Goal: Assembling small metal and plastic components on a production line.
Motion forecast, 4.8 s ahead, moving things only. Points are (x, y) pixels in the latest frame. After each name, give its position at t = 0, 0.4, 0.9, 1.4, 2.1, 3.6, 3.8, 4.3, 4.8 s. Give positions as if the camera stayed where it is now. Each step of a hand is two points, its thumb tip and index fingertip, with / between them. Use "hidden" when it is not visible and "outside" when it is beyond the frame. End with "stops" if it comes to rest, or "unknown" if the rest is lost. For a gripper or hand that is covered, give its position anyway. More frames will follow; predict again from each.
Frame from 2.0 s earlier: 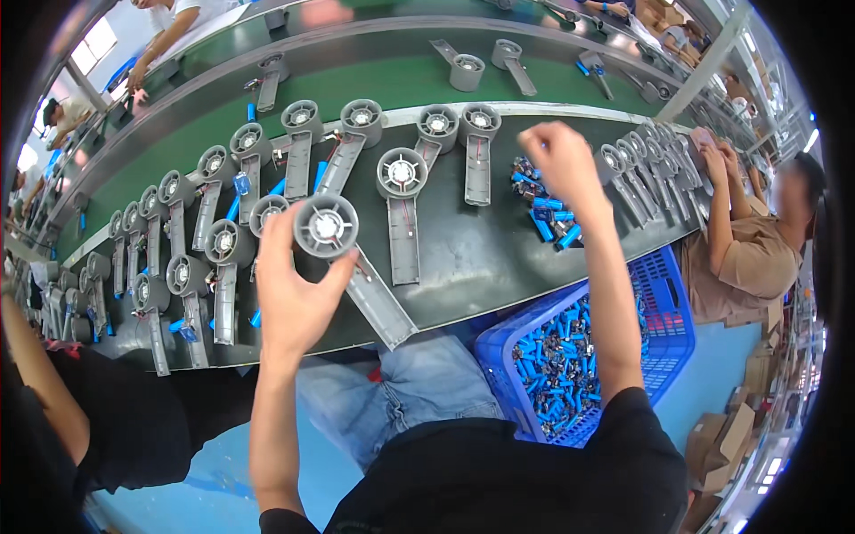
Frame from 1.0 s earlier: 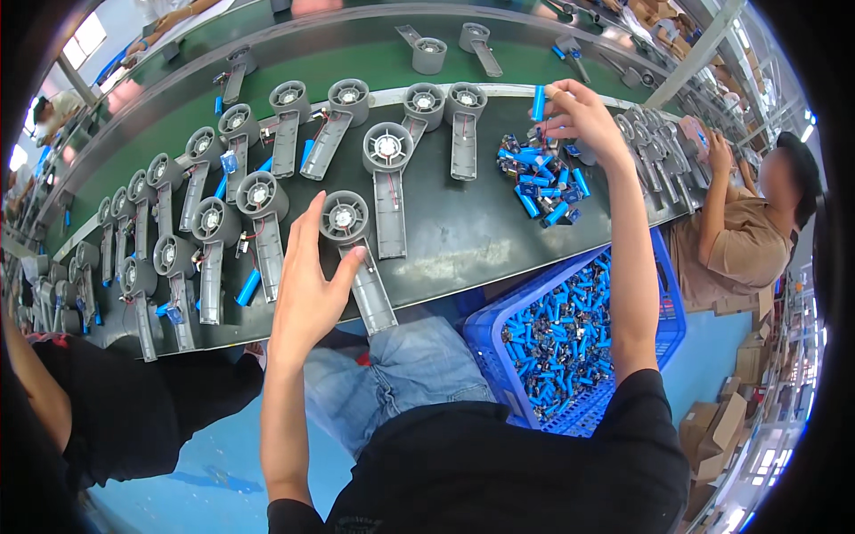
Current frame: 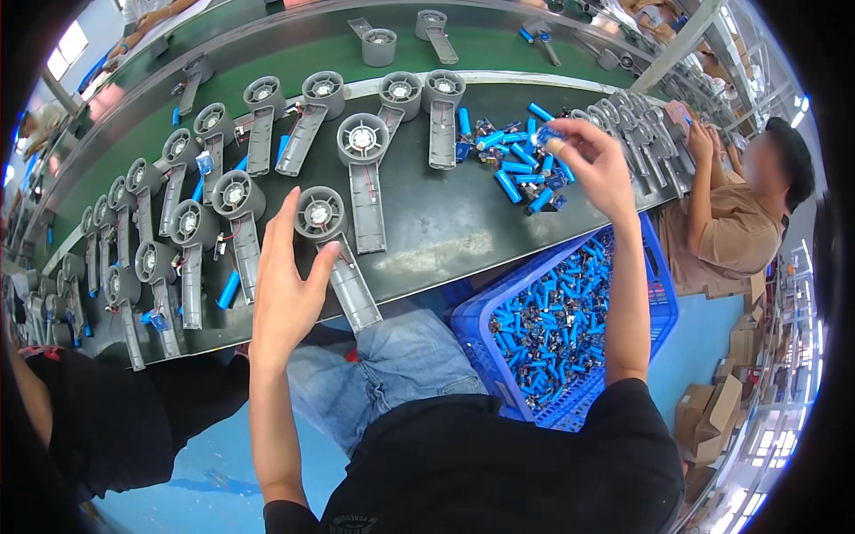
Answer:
blue battery with circuit board: (545, 136) (407, 245) hidden hidden (309, 270) (327, 290) stops
left hand: (325, 244)/(296, 188) (390, 272)/(389, 222) (308, 280)/(314, 266) (358, 279)/(341, 276) (317, 276)/(311, 256) (324, 284)/(310, 256) (327, 282)/(313, 253) (331, 283)/(319, 256) (330, 284)/(323, 257)
right hand: (547, 151)/(542, 132) (427, 236)/(395, 174) (356, 255)/(361, 243) (342, 244)/(356, 247) (339, 260)/(337, 251) (337, 258)/(334, 249) (335, 262)/(337, 252) stops

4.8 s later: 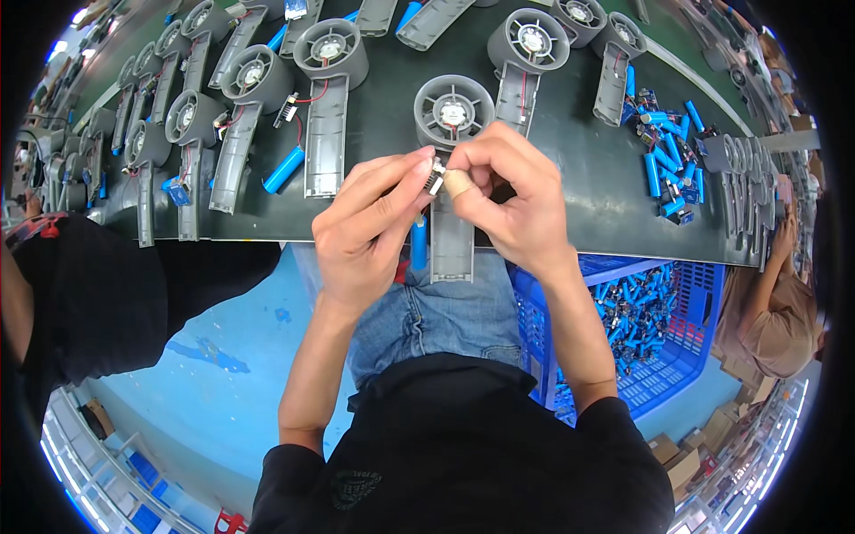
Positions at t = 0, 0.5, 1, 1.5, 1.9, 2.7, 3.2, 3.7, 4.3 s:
gray plastic fan housing: (453, 158) (451, 157) (450, 158) (446, 163) (448, 154) outside outside stops
blue battery with circuit board: (426, 210) (425, 210) (427, 212) (426, 217) (426, 207) outside outside outside outside
gray plastic fan housing: hidden hidden hidden hidden hidden outside outside outside (417, 137)
gray plastic fan housing: hidden hidden hidden hidden hidden outside outside outside (592, 158)
left hand: (425, 199)/(433, 164) (421, 197)/(430, 162) (422, 199)/(428, 160) (419, 200)/(429, 163) (417, 192)/(426, 156) outside outside outside (424, 216)/(452, 195)
right hand: (448, 180)/(455, 170) (450, 178)/(457, 172) (447, 173)/(451, 166) (444, 172)/(450, 167) (445, 182)/(454, 172) outside outside outside (583, 189)/(579, 186)

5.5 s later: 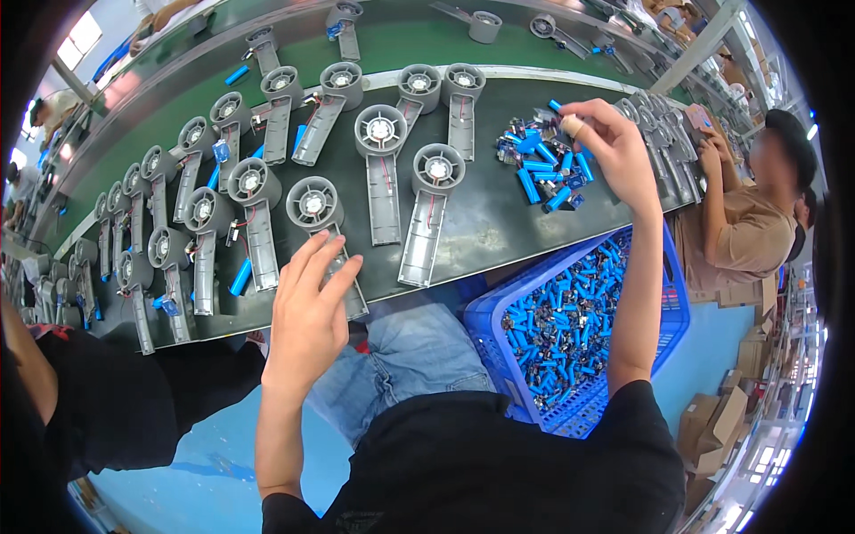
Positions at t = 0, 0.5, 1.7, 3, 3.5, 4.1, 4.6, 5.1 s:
blue battery with circuit board: hidden (541, 153) (529, 172) (551, 150) (513, 203) (275, 295) (299, 270) (295, 266)
left hand: (333, 295)/(359, 261) (520, 173)/(505, 128) (515, 169)/(525, 146) (538, 136)/(537, 133) (490, 203)/(518, 152) (284, 292)/(272, 257) (323, 250)/(321, 241) (304, 274)/(290, 239)
right hand: (569, 121)/(563, 114) (544, 137)/(527, 130) (538, 159)/(536, 180) (571, 150)/(562, 139) (520, 194)/(508, 136) (365, 261)/(351, 236) (349, 259)/(340, 239) (336, 254)/(332, 244)

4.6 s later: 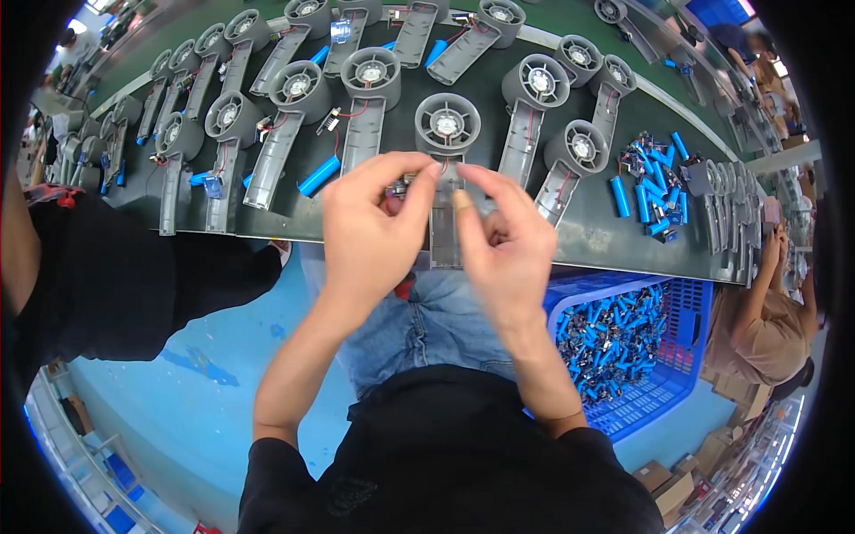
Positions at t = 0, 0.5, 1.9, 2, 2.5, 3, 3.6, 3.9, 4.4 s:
gray plastic fan housing: (446, 163) (446, 163) (449, 188) stops
blue battery with circuit board: (398, 191) (400, 186) (428, 218) (428, 221) (430, 226) stops
left hand: (436, 179)/(436, 168) (408, 198)/(404, 153) (417, 215)/(426, 180) stops
right hand: (461, 199)/(461, 175) (446, 188)/(448, 177) (449, 195)/(450, 183) (449, 197)/(452, 186) (453, 199)/(456, 189) stops

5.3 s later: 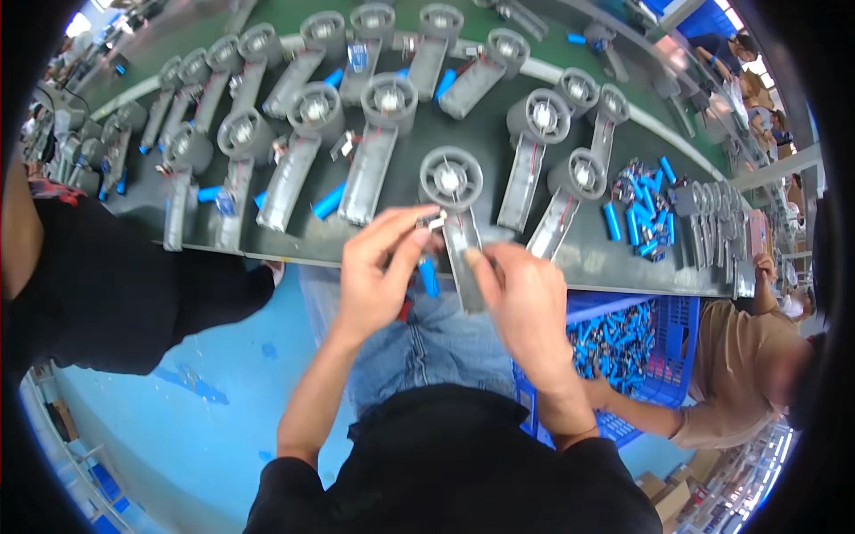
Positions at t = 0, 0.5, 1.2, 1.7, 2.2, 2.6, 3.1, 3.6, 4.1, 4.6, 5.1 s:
gray plastic fan housing: (458, 216) outside outside outside outside outside hidden hidden hidden hidden hidden
blue battery with circuit board: (430, 247) outside outside outside outside outside hidden hidden hidden hidden hidden
gray plastic fan housing: hidden hidden outside outside (485, 196) (485, 196) (485, 196) (479, 197) (487, 205) stops
blue battery with circuit board: hidden hidden hidden hidden (619, 196) (627, 190) (400, 234) (423, 219) (445, 220) (434, 221) (427, 216)
left hand: (425, 235)/(438, 209) outside outside outside (437, 247)/(419, 195) (478, 239)/(482, 187) (428, 231)/(440, 191) (450, 209)/(450, 212) (446, 229)/(454, 195) (444, 218)/(449, 183) (443, 226)/(434, 176)
right hand: (477, 258)/(493, 255) outside outside (653, 171)/(651, 181) (616, 200)/(626, 189) (643, 208)/(639, 191) (508, 224)/(500, 206) (470, 219)/(467, 201) (473, 218)/(478, 203) stops

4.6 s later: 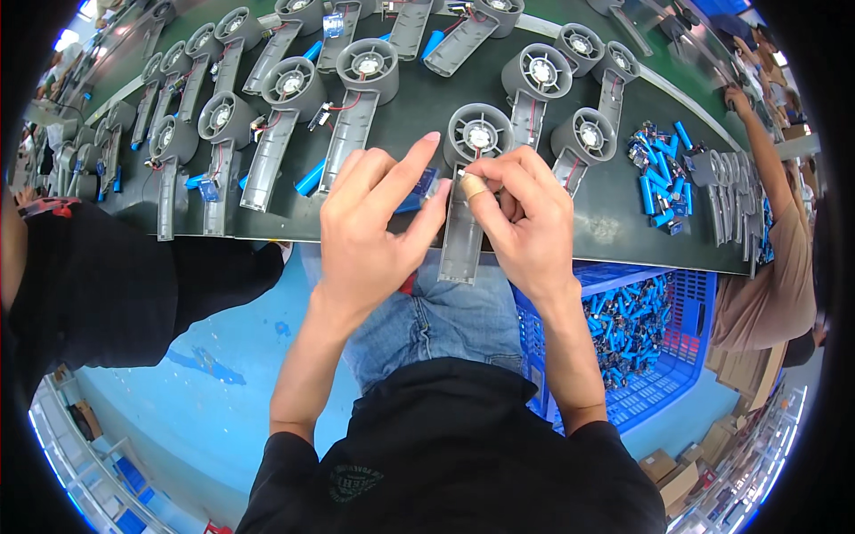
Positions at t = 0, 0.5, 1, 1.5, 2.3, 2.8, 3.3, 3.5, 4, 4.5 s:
gray plastic fan housing: (472, 174) (471, 174) (470, 171) (472, 171) (470, 172) (469, 172) (465, 173) (470, 171) (479, 187) outside
blue battery with circuit board: (418, 191) (411, 186) (432, 185) (444, 183) (439, 208) (435, 211) (430, 218) (433, 217) (434, 182) hidden
left hand: (430, 187)/(431, 149) (430, 196)/(413, 141) (441, 199)/(437, 167) (444, 202)/(448, 161) (444, 203)/(449, 158) (440, 200)/(446, 157) (433, 204)/(446, 167) (432, 205)/(450, 167) (446, 190)/(461, 163) outside
right hand: (470, 187)/(471, 172) (470, 184)/(471, 172) (468, 184)/(470, 172) (465, 184)/(469, 174) (466, 184)/(469, 178) (463, 183)/(468, 175) (462, 187)/(463, 175) (465, 182)/(463, 171) (480, 261)/(482, 280) outside

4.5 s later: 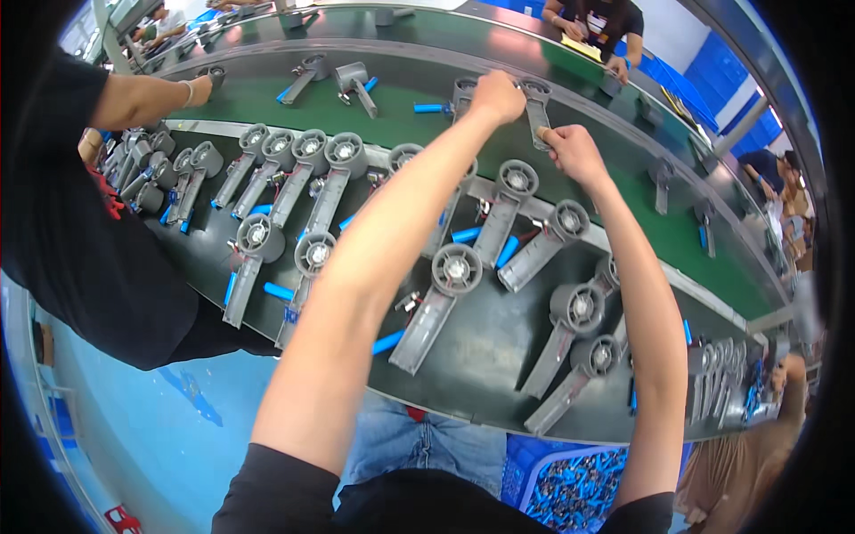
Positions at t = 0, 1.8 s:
gray plastic fan housing: (537, 109) (532, 149)
left hand: (517, 94)/(517, 93) (496, 371)/(532, 320)
right hand: (537, 131)/(550, 158) (658, 323)/(662, 319)

